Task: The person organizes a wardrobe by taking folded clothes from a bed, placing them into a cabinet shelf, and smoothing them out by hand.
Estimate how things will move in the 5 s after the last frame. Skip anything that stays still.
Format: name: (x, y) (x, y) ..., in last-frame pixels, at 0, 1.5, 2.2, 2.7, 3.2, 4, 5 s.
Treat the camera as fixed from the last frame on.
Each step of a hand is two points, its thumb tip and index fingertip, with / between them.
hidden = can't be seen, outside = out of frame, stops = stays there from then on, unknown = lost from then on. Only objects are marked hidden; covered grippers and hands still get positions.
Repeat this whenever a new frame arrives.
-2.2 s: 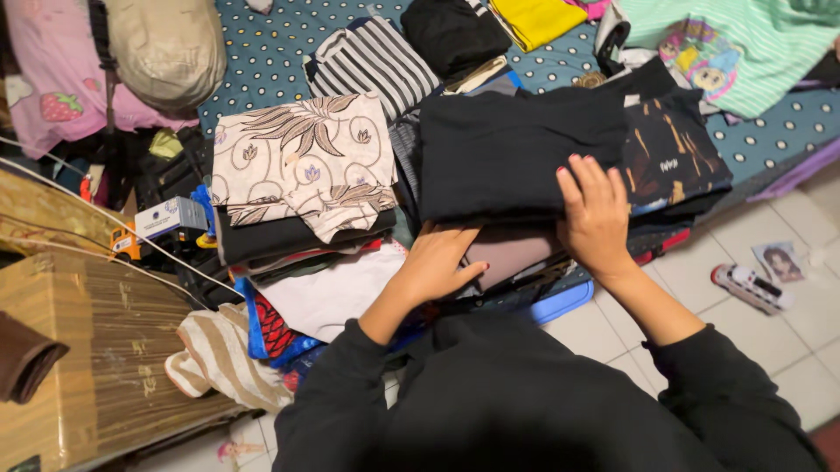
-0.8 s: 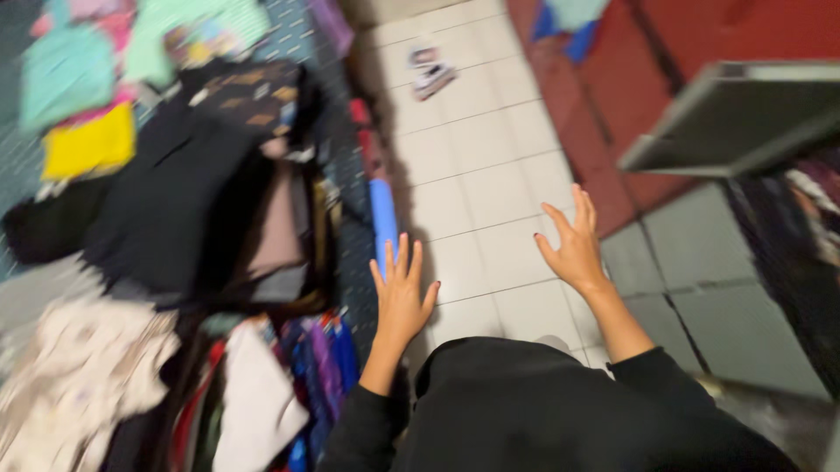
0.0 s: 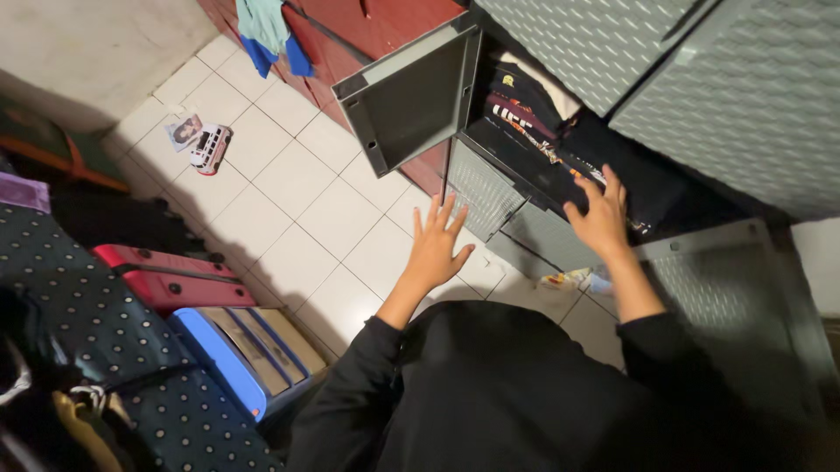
stack of folded black printed T-shirts: (627, 177) (627, 177) (627, 177) (627, 177) (627, 177) (627, 177) (576, 175)
left hand: (472, 248)/(464, 209) (523, 159)/(539, 121) (554, 135)/(578, 96) (552, 171)/(566, 137) (547, 172)/(552, 141) (537, 163)/(540, 130) (536, 166)/(534, 138)
right hand: (567, 206)/(577, 179) (587, 170)/(595, 142) (584, 173)/(615, 135) (581, 165)/(606, 135) (580, 162)/(605, 146) (590, 167)/(615, 156) (550, 115)/(562, 100)

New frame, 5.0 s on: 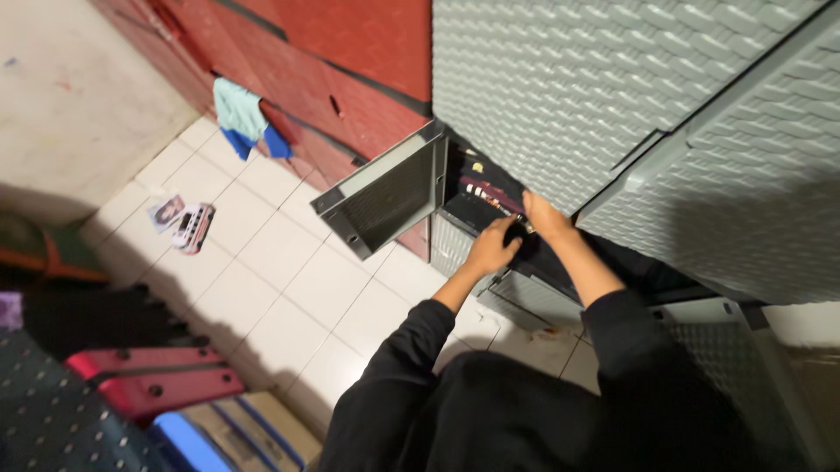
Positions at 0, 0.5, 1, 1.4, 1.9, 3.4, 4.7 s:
stack of folded black printed T-shirts: (558, 243) (547, 238) (539, 241) (550, 253) (582, 254) (597, 264) (606, 266)
left hand: (519, 241)/(514, 215) (516, 200)/(516, 205) (532, 202)/(530, 213) (537, 204)/(536, 218) (547, 276)/(548, 270) (550, 281)/(553, 264) (543, 281)/(552, 258)
right hand: (525, 191)/(534, 177) (546, 186)/(548, 167) (530, 188)/(534, 178) (544, 195)/(547, 193) (603, 262)/(615, 258) (595, 269)/(591, 264) (643, 259)/(632, 255)

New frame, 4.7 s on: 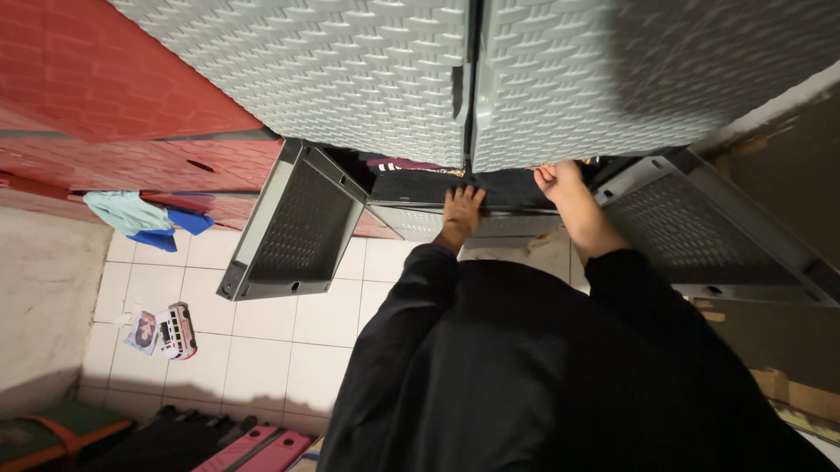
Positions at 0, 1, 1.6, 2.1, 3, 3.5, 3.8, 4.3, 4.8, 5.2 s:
left hand: (484, 214)/(481, 189) (485, 167)/(474, 169) (513, 206)/(516, 200) (523, 217)/(522, 186) (466, 276)/(447, 249) (528, 190)/(518, 178) (514, 167)/(508, 169) (502, 161)/(496, 173) (500, 171)/(498, 167) (500, 168)/(503, 169)
right hand: (555, 147)/(544, 148) (551, 147)/(539, 147) (555, 153)/(541, 153) (552, 166)/(541, 176) (555, 184)/(549, 148) (546, 149)/(545, 143) (544, 157)/(547, 142) (543, 142)/(544, 128) (549, 166)/(543, 151) (544, 142)/(538, 115)

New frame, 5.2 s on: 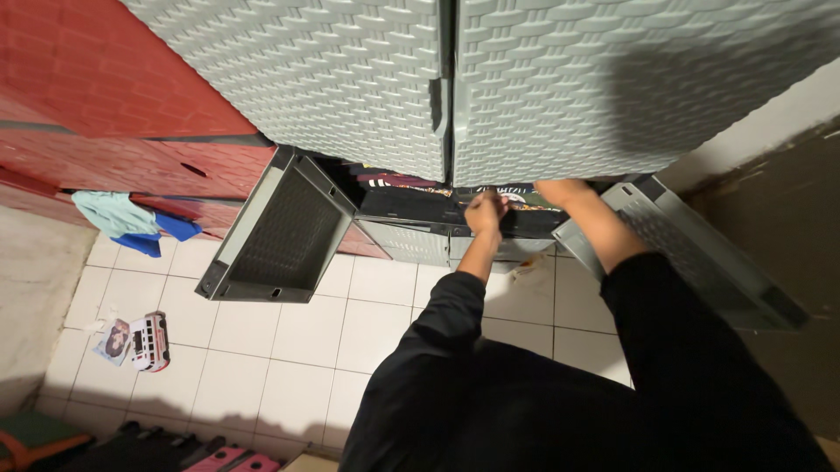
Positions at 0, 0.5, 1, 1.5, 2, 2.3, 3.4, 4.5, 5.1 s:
left hand: (489, 192)/(492, 193) (494, 193)/(499, 201) (467, 132)/(480, 124) (497, 192)/(492, 184) (515, 241)/(512, 197) (517, 234)/(512, 194) (499, 191)/(498, 193) (500, 192)/(498, 193) (474, 205)/(475, 202)
right hand: (532, 170)/(527, 143) (527, 150)/(531, 128) (546, 157)/(554, 137) (531, 195)/(535, 173) (524, 201)/(522, 162) (521, 173)/(518, 148) (528, 158)/(528, 130) (525, 195)/(530, 187) (528, 209)/(514, 176)

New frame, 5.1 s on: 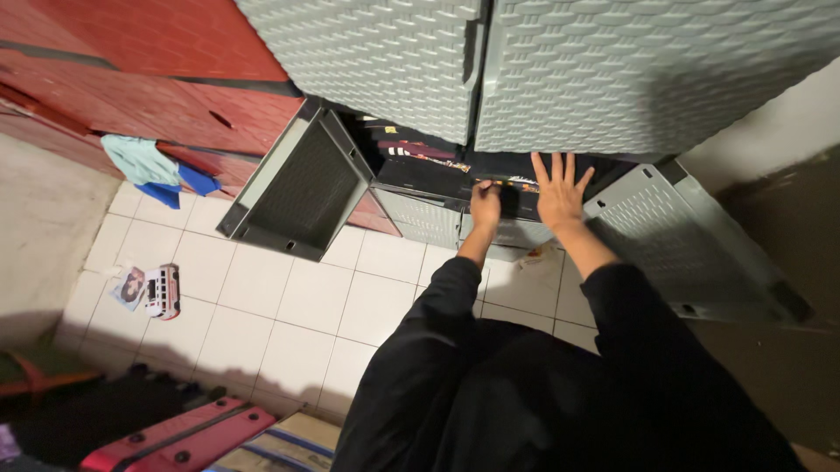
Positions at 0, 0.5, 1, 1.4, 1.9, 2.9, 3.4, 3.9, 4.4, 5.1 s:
folded black garment with orange streak print: hidden hidden outside outside outside outside outside outside outside (494, 380)
stack of folded black printed T-shirts: (522, 170) (555, 184) stops
left hand: (492, 182)/(492, 179) (436, 269)/(429, 258) (348, 374)/(337, 366) outside outside outside outside outside outside (445, 378)/(457, 354)
right hand: (547, 189)/(536, 153) (460, 280)/(447, 255) (362, 371)/(338, 354) outside outside outside outside outside (321, 379)/(288, 402) (540, 310)/(529, 296)

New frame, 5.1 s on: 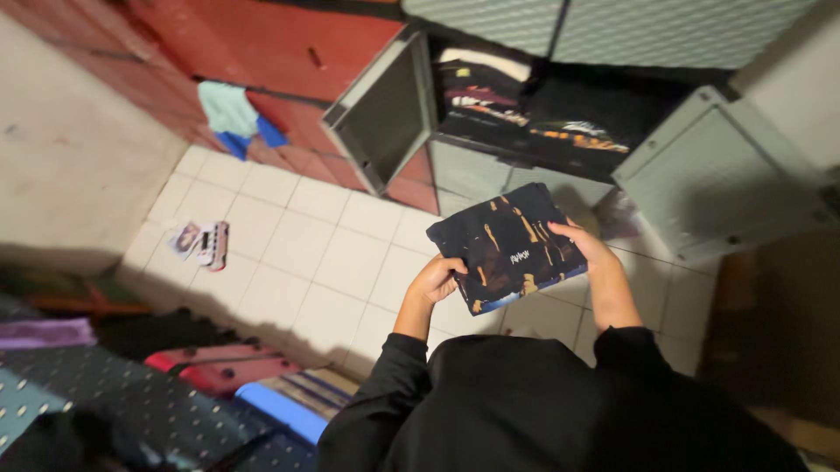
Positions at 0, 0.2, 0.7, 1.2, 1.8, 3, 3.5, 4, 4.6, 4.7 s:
folded black garment with orange streak print: (507, 246) (566, 215) (610, 114) hidden hidden hidden (602, 93) (611, 141) (612, 213) (608, 201)
left hand: (463, 268)/(476, 250) (505, 240)/(521, 226) (537, 142)/(537, 103) (553, 90)/(558, 62) (550, 95)/(552, 77) (546, 74)/(564, 73) (589, 105)/(608, 108) (605, 143)/(629, 150) (563, 194)/(574, 199) (557, 189)/(571, 194)
right hand: (554, 222)/(546, 216) (593, 215)/(584, 190) (628, 143)/(655, 115) (644, 65)/(667, 47) (645, 57)/(667, 42) (609, 71)/(621, 51) (577, 135)/(587, 108) (648, 185)/(611, 181) (632, 207)/(615, 209) (649, 180)/(619, 190)

